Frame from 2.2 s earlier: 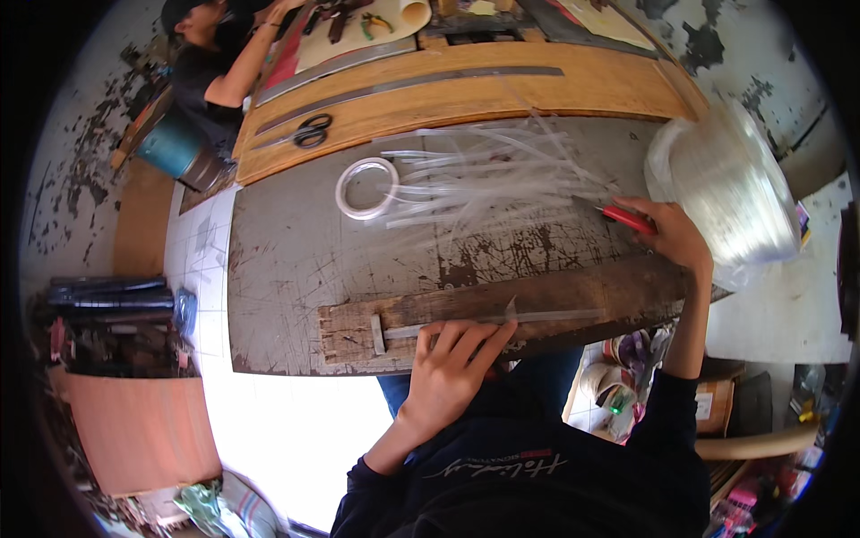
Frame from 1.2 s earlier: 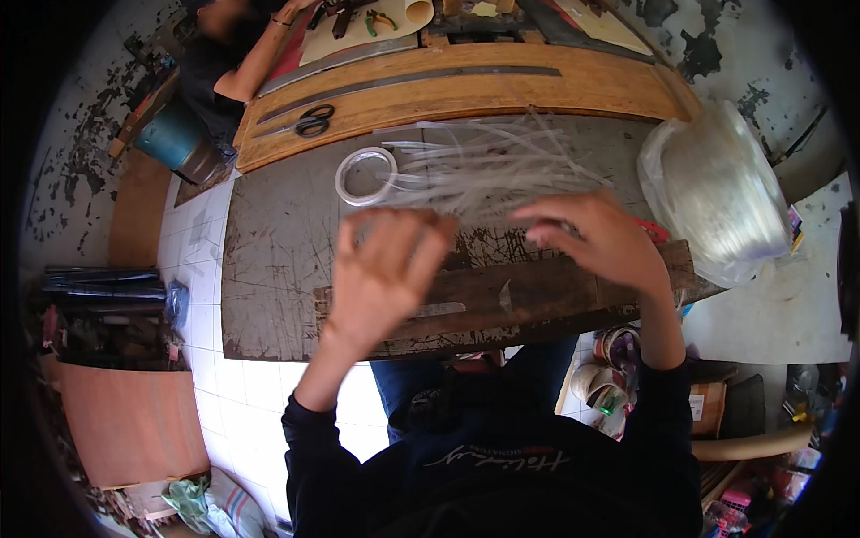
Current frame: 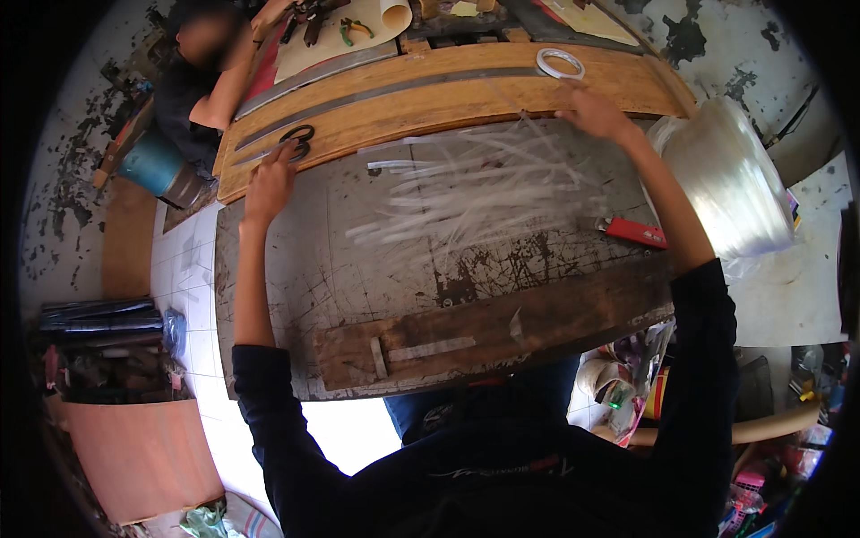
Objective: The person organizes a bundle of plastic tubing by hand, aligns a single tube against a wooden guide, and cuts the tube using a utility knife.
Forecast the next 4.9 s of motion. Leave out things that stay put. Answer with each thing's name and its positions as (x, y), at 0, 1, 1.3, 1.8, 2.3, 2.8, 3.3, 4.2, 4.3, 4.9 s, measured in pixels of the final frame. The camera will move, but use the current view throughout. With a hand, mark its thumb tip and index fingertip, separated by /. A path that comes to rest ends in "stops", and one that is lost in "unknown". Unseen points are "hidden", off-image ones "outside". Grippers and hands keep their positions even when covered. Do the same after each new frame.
black-handled scissors: (286, 144) (548, 68) (588, 82) stops
long metal ruler: (383, 90) (383, 90) (393, 87) (443, 70) (458, 69) stops
pile of clear plastic tubes: (470, 192) (470, 192) (470, 192) (470, 192) (484, 191) (472, 214) (483, 212) (452, 222) stops
left hand: (290, 169)/(293, 141) (376, 149)/(371, 116) (298, 139)/(294, 117) (368, 114)/(361, 94) (470, 218)/(459, 157) (441, 236)/(445, 167) (463, 252)/(479, 175) (417, 192)/(425, 164) (419, 189)/(416, 152) (418, 198)/(420, 176)
right hand: (559, 109)/(557, 93) (556, 63)/(553, 55) (598, 85)/(604, 75) (596, 99)/(579, 83) (519, 214)/(496, 161) (505, 223)/(475, 153) (523, 245)/(485, 181) (490, 193)/(485, 192) (481, 186)/(470, 181) (484, 178)/(484, 191)

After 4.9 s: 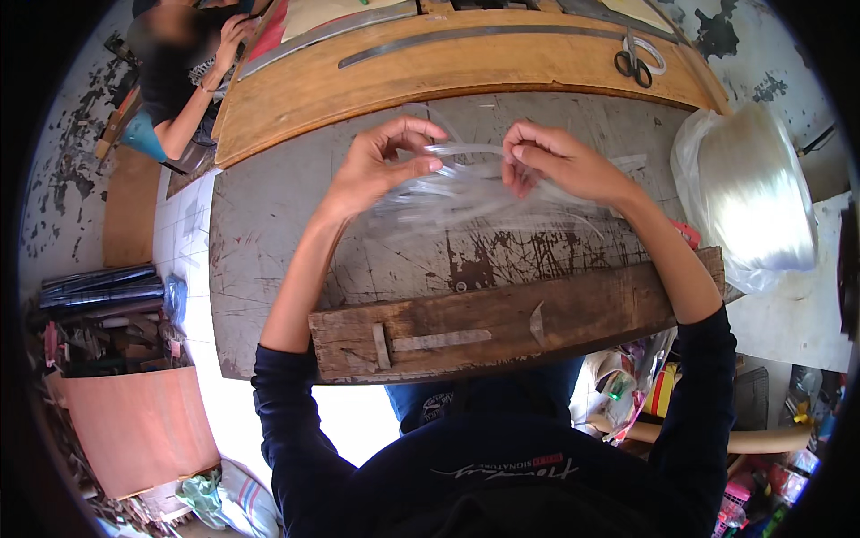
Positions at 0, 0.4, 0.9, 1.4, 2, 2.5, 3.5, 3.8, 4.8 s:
bundle of clear plastic tubes: (468, 149) (468, 137) (452, 146) (458, 151) (446, 145) (193, 147) (387, 162) (396, 167) (400, 165)
left hand: (436, 167)/(439, 142) (439, 158)/(409, 91) (424, 140)/(414, 106) (396, 118)/(420, 117) (404, 121)/(418, 109) (120, 153)/(118, 143) (365, 106)/(373, 114) (373, 108)/(385, 117) (376, 108)/(398, 112)
right hand: (513, 151)/(511, 165) (501, 159)/(504, 167) (508, 164)/(509, 167) (517, 167)/(522, 171) (505, 165)/(505, 176) (501, 191)/(490, 180) (480, 208)/(485, 194) (484, 196)/(487, 192) (489, 170)/(497, 164)

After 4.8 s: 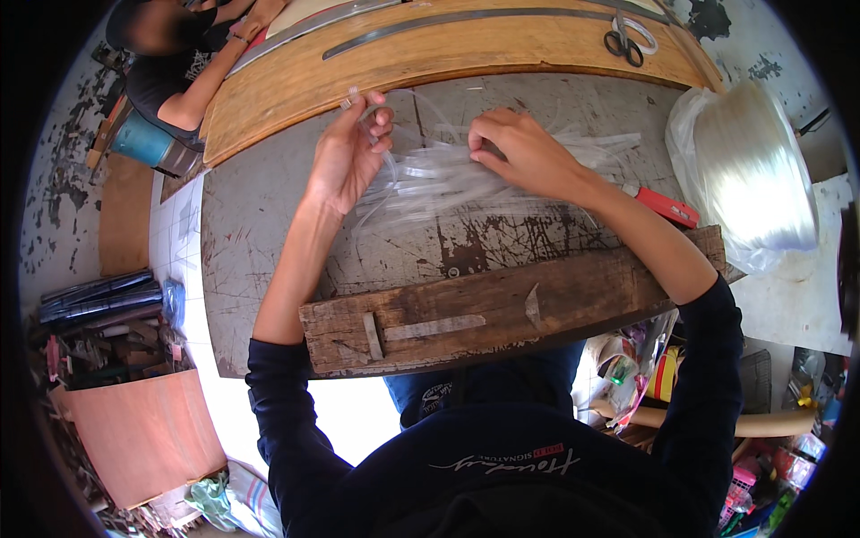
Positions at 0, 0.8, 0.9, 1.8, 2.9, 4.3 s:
bundle of clear plastic tubes: (386, 152) (364, 150) (377, 152) (339, 149) (384, 147) (315, 144)
left hand: (359, 96)/(381, 98) (328, 85)/(343, 91) (348, 91)/(367, 94) (297, 84)/(303, 112) (370, 91)/(383, 95) (258, 65)/(282, 74)
right hand: (477, 153)/(485, 146) (480, 132)/(478, 130) (480, 124)/(479, 123) (460, 160)/(468, 174) (471, 144)/(473, 143) (475, 154)/(477, 150)

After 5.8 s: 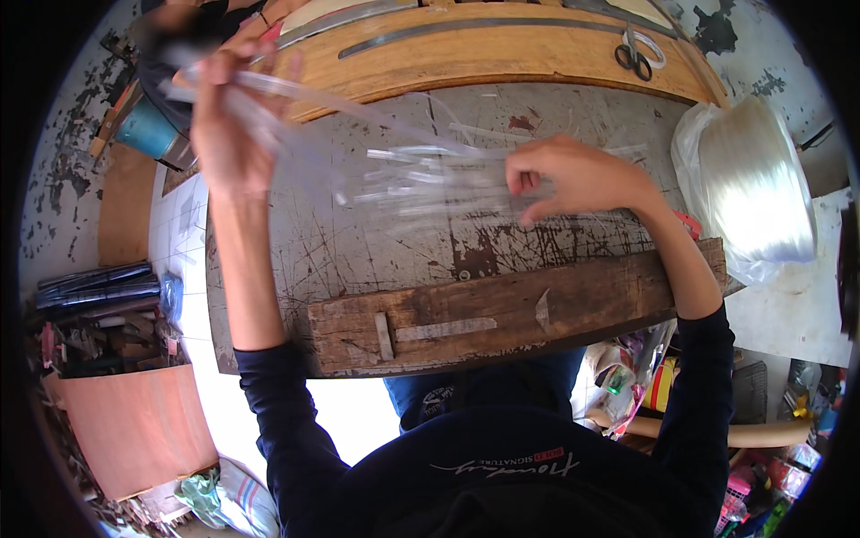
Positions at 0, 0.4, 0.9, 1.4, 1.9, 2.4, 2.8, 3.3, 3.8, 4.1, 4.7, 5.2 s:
bundle of clear plastic tubes: (262, 118) (226, 135) (248, 132) (378, 148) (389, 146) (434, 112) (539, 142) (558, 214) (590, 240) (578, 260) (571, 284) (575, 295)
left hand: (211, 52)/(229, 65) (150, 81)/(157, 106) (176, 66)/(185, 90) (352, 52)/(413, 74) (369, 66)/(395, 96) outside/(449, 29) (553, 21)/(550, 87) (581, 46)/(566, 103) (614, 100)/(577, 151) (609, 103)/(574, 152) (604, 149)/(565, 157) (612, 140)/(591, 162)
right hand: (524, 208)/(527, 189) (481, 196)/(489, 182) (483, 190)/(484, 177) (490, 141)/(485, 140) (478, 152)/(478, 153) (479, 45)/(474, 47) outside (639, 51)/outside (588, 59)/(531, 39) (588, 53)/outside (672, 145)/(557, 30) (641, 134)/(581, 2)

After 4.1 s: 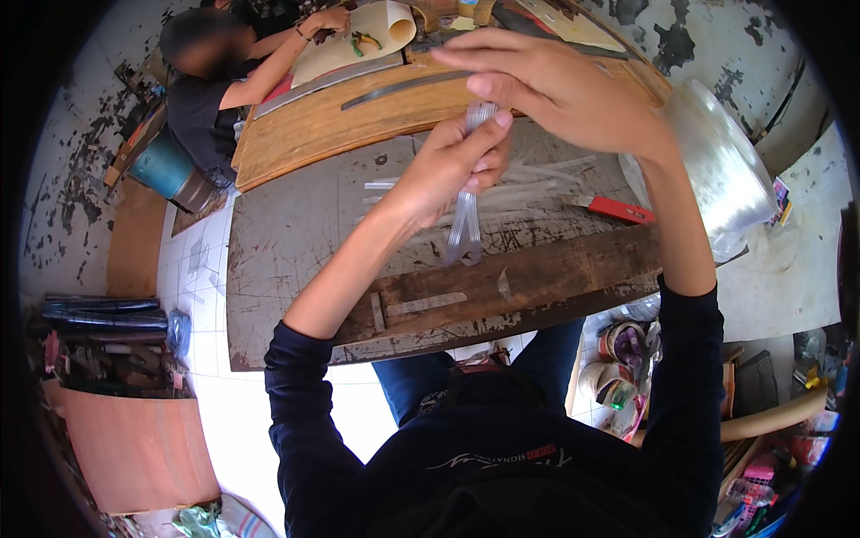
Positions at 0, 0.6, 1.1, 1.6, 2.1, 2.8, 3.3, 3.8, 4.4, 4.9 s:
bundle of clear plastic tubes: (469, 186) (463, 197) (466, 203) (432, 138) (371, 165) (333, 114) (321, 124) (312, 130) stops
bundle of clear plastic tubes: hidden hidden hidden hidden hidden hidden hidden (450, 148) (418, 141) (371, 134)
left hand: (508, 114)/(491, 150) (517, 147)/(489, 157) (520, 139)/(508, 157) (377, 39)/(386, 64) (237, 117)/(251, 141) (253, 109)/(263, 118) (288, 131)/(284, 123) (419, 157)/(424, 137) (398, 134)/(403, 118) (307, 125)/(335, 138)
right hand: (469, 87)/(436, 56) (515, 118)/(465, 77) (505, 120)/(466, 59) (434, 177)/(437, 174) (461, 187)/(489, 206) (397, 92)/(405, 87) (448, 184)/(450, 176) (479, 158)/(481, 158) (437, 164)/(440, 166) (449, 150)/(446, 152)

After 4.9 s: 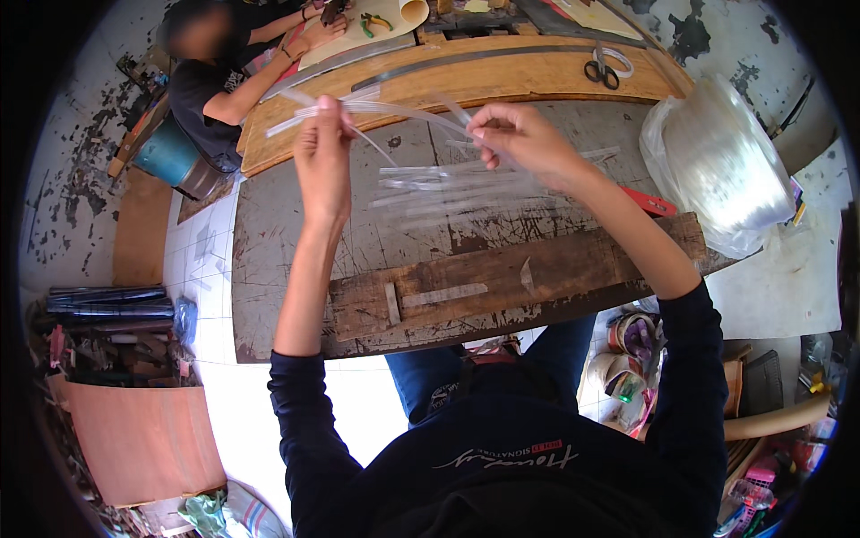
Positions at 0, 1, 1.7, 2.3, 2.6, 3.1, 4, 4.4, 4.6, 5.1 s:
bundle of clear plastic tubes: (390, 113) (390, 173) (378, 140) (312, 151) (332, 158) (372, 164) (367, 157) (248, 148) (288, 137) (365, 143)
left hand: (320, 102)/(350, 117) (354, 124)/(372, 117) (356, 101)/(381, 110) (249, 111)/(261, 110) (273, 110)/(285, 108) (333, 110)/(341, 115) (312, 105)/(332, 116) (144, 137)/(165, 142) (195, 98)/(212, 110) (331, 65)/(355, 77)
right hand: (472, 132)/(469, 135) (436, 131)/(428, 131) (385, 140)/(384, 150) (476, 146)/(473, 142) (466, 173)/(471, 174) (458, 159)/(455, 151) (404, 119)/(406, 112) (451, 183)/(452, 176) (457, 163)/(460, 163) (432, 95)/(424, 96)

